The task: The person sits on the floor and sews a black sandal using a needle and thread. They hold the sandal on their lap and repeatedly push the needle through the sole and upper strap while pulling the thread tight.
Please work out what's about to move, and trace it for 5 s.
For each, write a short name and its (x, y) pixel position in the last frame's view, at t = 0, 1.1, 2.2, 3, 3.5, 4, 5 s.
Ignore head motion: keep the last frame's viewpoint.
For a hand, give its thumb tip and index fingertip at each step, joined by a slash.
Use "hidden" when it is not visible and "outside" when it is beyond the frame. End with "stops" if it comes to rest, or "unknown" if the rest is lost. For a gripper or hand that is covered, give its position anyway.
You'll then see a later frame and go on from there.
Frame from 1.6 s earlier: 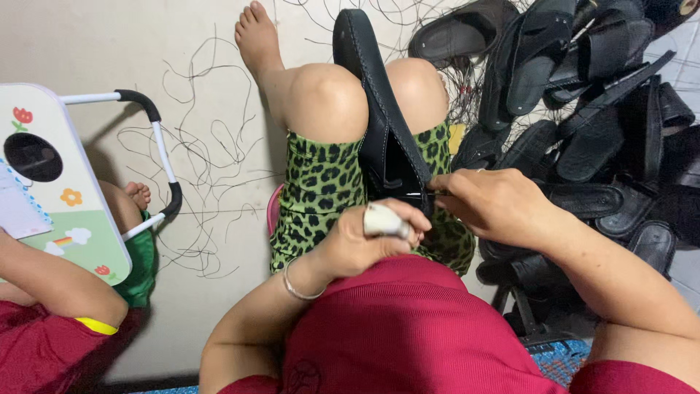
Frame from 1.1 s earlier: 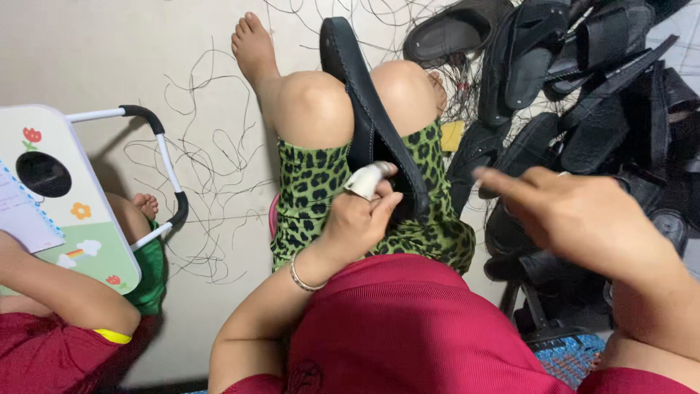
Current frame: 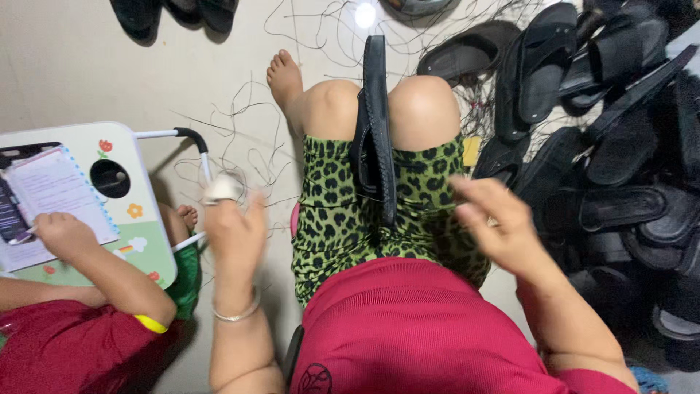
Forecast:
left hand: (267, 195)/(235, 193) (385, 221)/(359, 236) (355, 235)/(355, 228) (376, 221)/(376, 212) (400, 217)/(378, 170) (383, 238)/(358, 221) (391, 238)/(359, 243)
right hand: (463, 209)/(457, 182) (389, 217)/(374, 210) (399, 223)/(391, 211) (446, 227)/(417, 213) (449, 201)/(432, 182) (555, 185)/(557, 192) (416, 225)/(396, 217)

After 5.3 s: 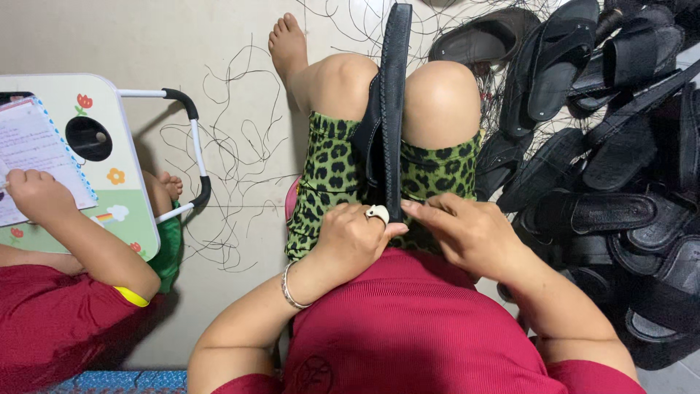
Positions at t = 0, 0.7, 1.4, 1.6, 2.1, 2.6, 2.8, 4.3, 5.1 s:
black thong sandal: (388, 113) (394, 115) (396, 116) (392, 98) (397, 92) (409, 53) (400, 46) (343, 221) (378, 232)
sewing awl needle: hidden (401, 205) (431, 204) (439, 203) (607, 149) (473, 99) hidden hidden hidden
red-handled thread snips: hidden hidden hidden hidden hidden hidden hidden (583, 186) (475, 206)
left hand: (405, 229)/(371, 235) (382, 238)/(389, 229) (392, 216)/(380, 182) (420, 225)/(414, 172) (415, 210)/(407, 217) (462, 187)/(446, 170) (460, 180)/(441, 173) (398, 227)/(399, 233) (430, 234)/(438, 223)
right hand: (429, 219)/(409, 212) (423, 216)/(420, 201) (485, 215)/(471, 192) (449, 201)/(440, 173) (638, 153)/(623, 155) (472, 103)/(468, 102) (476, 92)/(477, 87) (563, 209)/(564, 187) (465, 222)/(467, 199)

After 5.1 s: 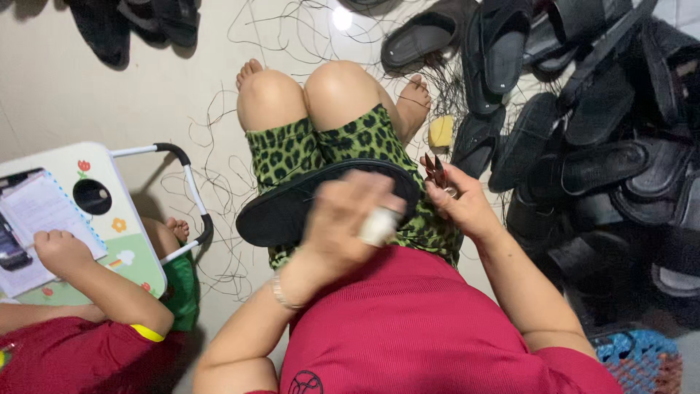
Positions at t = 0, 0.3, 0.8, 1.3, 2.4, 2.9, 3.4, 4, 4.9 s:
black thong sandal: (317, 202) (326, 194) (319, 203) (325, 202) (326, 197) (320, 197) (324, 198) (343, 206) (332, 176)
sewing awl needle: hidden hidden hidden hidden (292, 220) (265, 230) (275, 227) (289, 228) (310, 230)
red-handled thread snips: (435, 172) (422, 156) (441, 174) (421, 186) (277, 212) (250, 219) (262, 220) (425, 159) (288, 222)
left hand: (367, 195)/(362, 180) (392, 216)/(389, 219) (392, 189)/(389, 189) (403, 186)/(400, 185) (228, 212)/(233, 214) (226, 217)/(239, 223) (217, 216)/(230, 220) (282, 248)/(268, 236) (232, 232)/(250, 236)
right hand: (429, 190)/(427, 167) (410, 172)/(411, 161) (445, 173)/(436, 167) (418, 192)/(424, 179) (286, 214)/(275, 200) (257, 216)/(267, 211) (272, 218)/(270, 207) (419, 167)/(428, 167) (297, 221)/(290, 208)

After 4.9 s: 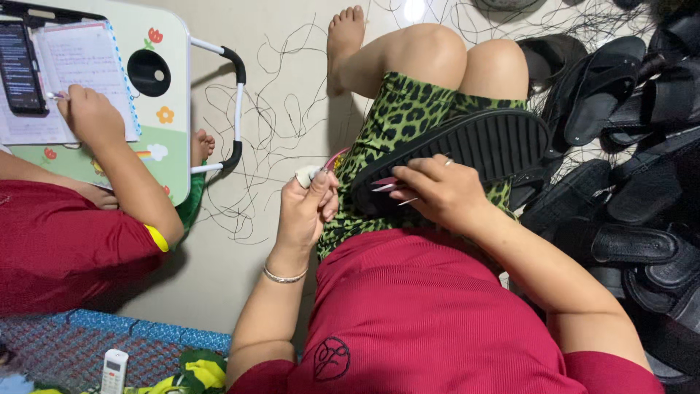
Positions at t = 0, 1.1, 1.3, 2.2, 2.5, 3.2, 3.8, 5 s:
black thong sandal: (454, 156) (443, 162) (437, 166) (485, 111) (473, 122) (474, 113) (480, 112) outside
sewing awl needle: (408, 201) hidden hidden hidden hidden (456, 217) hidden hidden
red-handled thread snips: (387, 184) (570, 125) (556, 128) (541, 166) (481, 200) (460, 202) (537, 152) (587, 163)
left hand: (323, 171)/(336, 183) (333, 184)/(317, 193) (374, 192)/(357, 172) (441, 193)/(471, 184) (425, 202)/(417, 199) (445, 209)/(425, 210) (264, 123)/(228, 103) outside
right hand: (397, 187)/(396, 172) (549, 124)/(568, 99) (546, 131)/(544, 126) (539, 172)/(541, 153) (480, 209)/(493, 189) (466, 208)/(470, 201) (499, 165)/(538, 134) (571, 159)/(577, 152)

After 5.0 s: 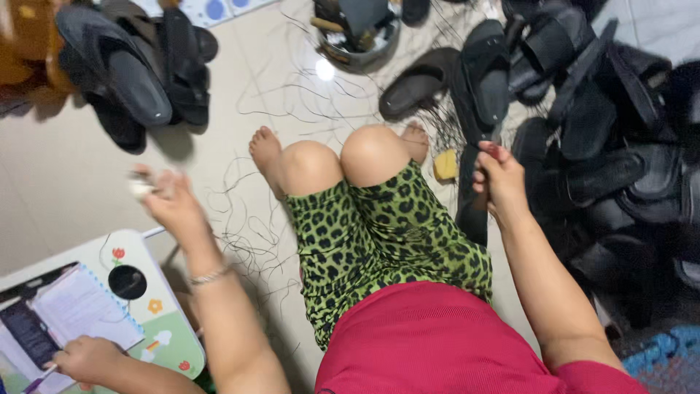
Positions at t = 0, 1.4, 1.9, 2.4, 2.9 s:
black thong sandal: (118, 68) (152, 110) stops
red-handled thread snips: (492, 150) (419, 124) stops
left hand: (172, 174)/(137, 171) (326, 175)/(305, 160) (328, 179)/(305, 166) (335, 173)/(310, 159) (341, 163)/(313, 154)
right hand: (478, 154)/(480, 146) (348, 57)/outside (413, 137)/(406, 122) (475, 206)/(475, 202) (470, 218)/(474, 211)

